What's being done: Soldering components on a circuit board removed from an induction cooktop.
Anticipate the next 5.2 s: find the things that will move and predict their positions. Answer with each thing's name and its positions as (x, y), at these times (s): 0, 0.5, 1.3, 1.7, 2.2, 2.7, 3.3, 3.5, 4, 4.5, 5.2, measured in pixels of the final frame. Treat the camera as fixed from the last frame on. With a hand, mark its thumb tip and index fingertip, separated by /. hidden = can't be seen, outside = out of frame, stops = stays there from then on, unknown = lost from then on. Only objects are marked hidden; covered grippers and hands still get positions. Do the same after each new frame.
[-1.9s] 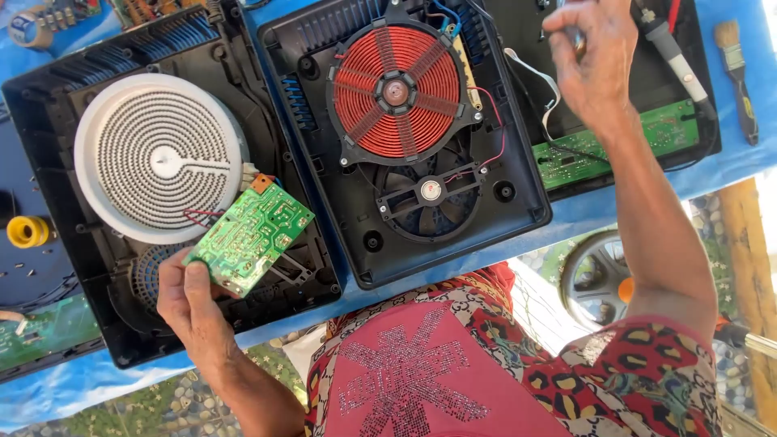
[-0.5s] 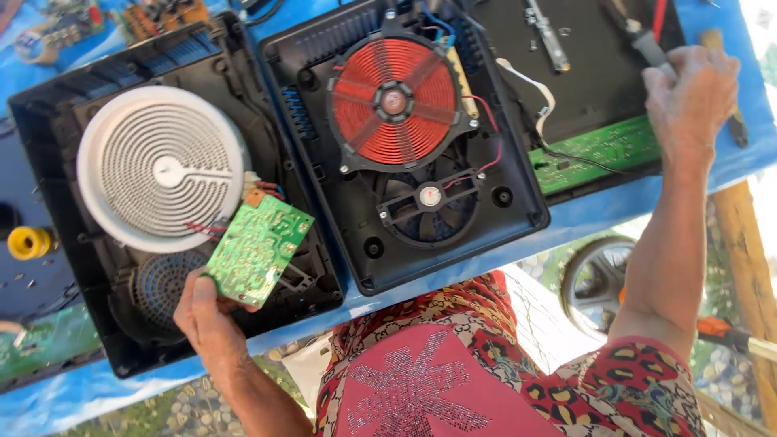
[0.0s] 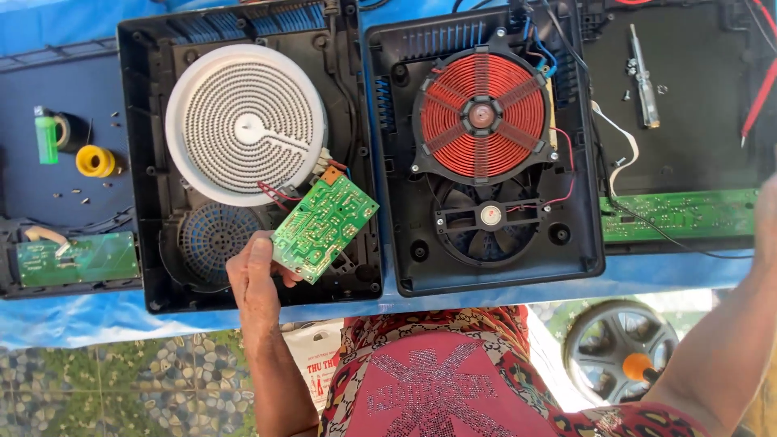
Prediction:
small green circuit board: (323, 226) (316, 227) (319, 224) (319, 225) (317, 224) (320, 226) (314, 227) (315, 226) (313, 225) (311, 228) (309, 235)
white and grey soldering iron: (775, 120) outside (534, 115) (418, 186) (413, 193) (401, 198) (397, 204) (397, 206) (386, 214) (364, 235) (366, 233)
left hand: (261, 241)/(293, 243) (260, 242)/(284, 261) (260, 241)/(288, 249) (262, 241)/(291, 247) (255, 242)/(286, 246) (256, 240)/(284, 256) (337, 251)/(275, 216) (342, 254)/(278, 215) (332, 250)/(279, 214) (341, 256)/(280, 218) (46, 177)/(40, 170)

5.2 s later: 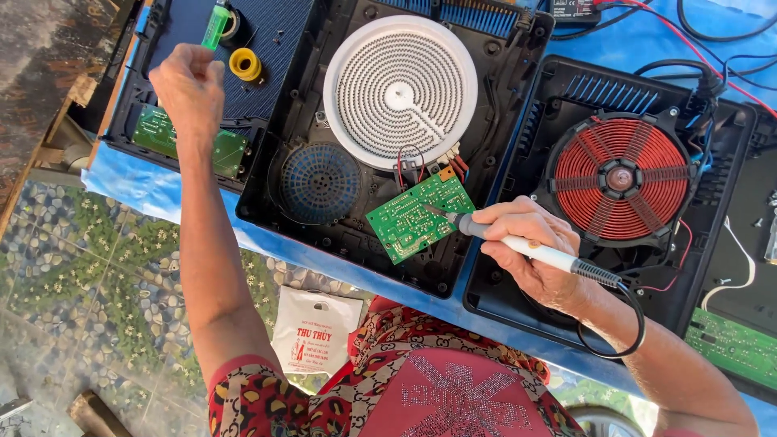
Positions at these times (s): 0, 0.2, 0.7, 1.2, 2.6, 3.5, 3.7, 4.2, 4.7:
white and grey soldering iron: (507, 239) (509, 241) (507, 243) (519, 242) (497, 213) (495, 214) (490, 217) (488, 232) (491, 205)
yellow solder spool: (245, 64) (245, 64) (235, 57) (377, 185) (400, 224) (388, 226) (386, 226) (380, 219) (389, 209)
left hand: (214, 63)/(214, 55) (248, 65)/(223, 52) (246, 59)/(229, 47) (371, 197)/(372, 159) (390, 226)/(389, 201) (371, 232)/(374, 207) (373, 233)/(374, 208) (366, 230)/(369, 203) (371, 218)/(373, 190)
right hand: (486, 245)/(490, 234) (486, 246)/(490, 235) (485, 250)/(490, 236) (489, 240)/(493, 235) (474, 205)/(458, 197) (460, 224)/(462, 203) (453, 227)/(459, 201) (455, 225)/(456, 194) (473, 198)/(456, 173)

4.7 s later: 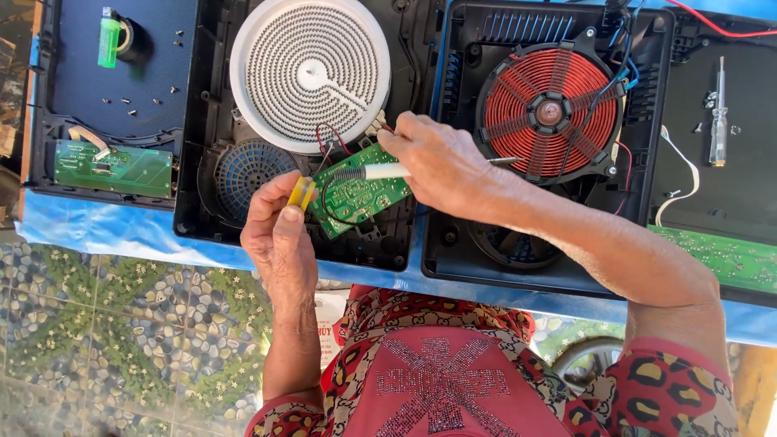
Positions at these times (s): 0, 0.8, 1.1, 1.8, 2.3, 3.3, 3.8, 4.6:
small green circuit board: (361, 189) (366, 181) (364, 179) (363, 180) (362, 187) (363, 204) (349, 177) (370, 130)
white and grey soldering iron: (425, 168) (433, 143) (446, 145) (453, 156) (581, 156) (423, 152) (401, 128) (439, 104)
yellow solder spool: (301, 194) (318, 176) (313, 179) (313, 186) (311, 201) (305, 255) (273, 195) (306, 72)
left hand: (293, 208)/(294, 178) (309, 186)/(306, 158) (313, 187)/(304, 158) (311, 192)/(302, 164) (310, 211)/(307, 181) (308, 266)/(302, 231) (260, 210)/(269, 173) (289, 74)/(303, 47)
right hand: (406, 164)/(383, 143) (405, 155)/(412, 155) (420, 154)/(409, 150) (420, 161)/(393, 121) (519, 136)/(512, 143) (383, 163)/(397, 170) (372, 138)/(375, 124) (414, 121)/(420, 111)

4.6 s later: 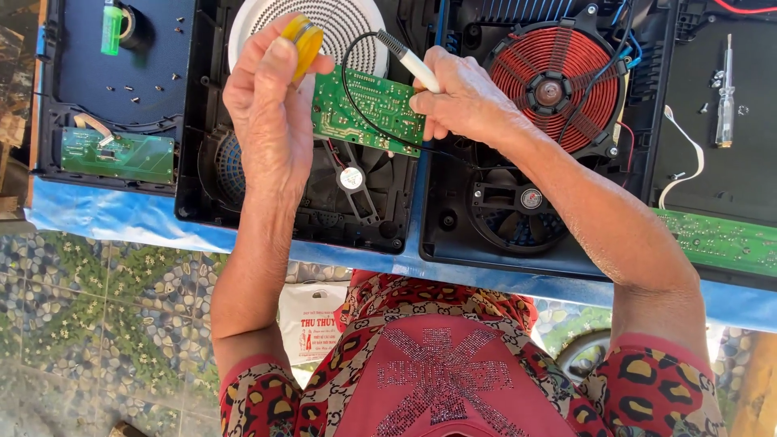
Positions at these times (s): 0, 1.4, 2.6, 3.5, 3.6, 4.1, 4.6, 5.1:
small green circuit board: (368, 112) (373, 125) (359, 138) (352, 147) stops
white and grey soldering iron: (437, 85) (441, 93) (495, 95) (548, 83) (551, 82) (599, 92) (504, 148) (482, 154)
yellow solder spool: (300, 46) (327, 107) (318, 177) (326, 188) stops
left hand: (282, 47)/(296, 21) (320, 120)/(315, 95) (319, 185)/(313, 151) (333, 202)/(326, 169) (333, 202)/(326, 169) (334, 203)/(326, 170) (341, 199)/(332, 175) (339, 199)/(325, 171)
right hand: (413, 103)/(419, 93) (408, 115)/(414, 112) (455, 113)/(445, 111) (502, 116)/(491, 86) (504, 108)/(495, 92) (538, 135)/(543, 92) (428, 147)/(443, 129) (415, 150)/(423, 137)

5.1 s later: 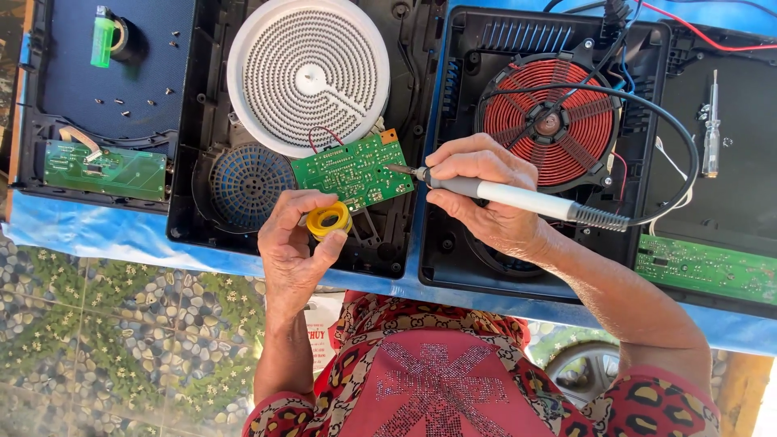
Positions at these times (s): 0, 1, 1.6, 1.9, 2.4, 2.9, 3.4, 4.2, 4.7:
white and grey soldering iron: (492, 191) (469, 195) (474, 190) (501, 179) (466, 179) (468, 173) (465, 175) (464, 169) (458, 180)
yellow solder spool: (329, 220) (337, 226) (342, 226) (339, 224) (337, 229) (318, 200) (303, 225) (324, 242) (320, 223)
left hand: (343, 228)/(329, 199) (352, 232)/(338, 203) (360, 231)/(344, 203) (356, 227)/(341, 200) (352, 234)/(339, 206) (332, 204)/(319, 177) (316, 231)/(305, 204) (335, 249)/(327, 222) (334, 228)/(320, 201)
right hand: (424, 184)/(433, 172) (414, 190)/(413, 177) (416, 188)/(421, 177) (430, 183)/(439, 168) (410, 179)/(415, 165) (414, 172)/(417, 158) (409, 174)/(414, 158) (408, 170)/(411, 156) (401, 180)/(404, 165)

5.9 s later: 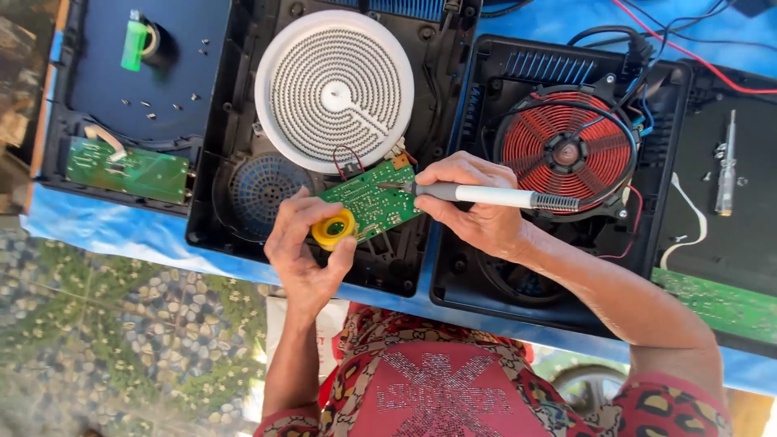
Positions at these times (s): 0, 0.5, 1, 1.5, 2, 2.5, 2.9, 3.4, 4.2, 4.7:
small green circuit board: (368, 203) (371, 204) (377, 201) (383, 200) stops
white and grey soldering iron: (470, 193) (472, 193) (491, 200) (501, 185) (497, 176) (496, 181) stops
yellow solder spool: (333, 227) (347, 218) (354, 211) (360, 216) stops
left hand: (354, 234)/(341, 207) (356, 218)/(352, 200) (366, 208)/(360, 194) (376, 217)/(364, 199) stops
right hand: (414, 187)/(417, 176) (416, 191)/(422, 177) (428, 195)/(435, 182) (439, 181)/(449, 167) stops

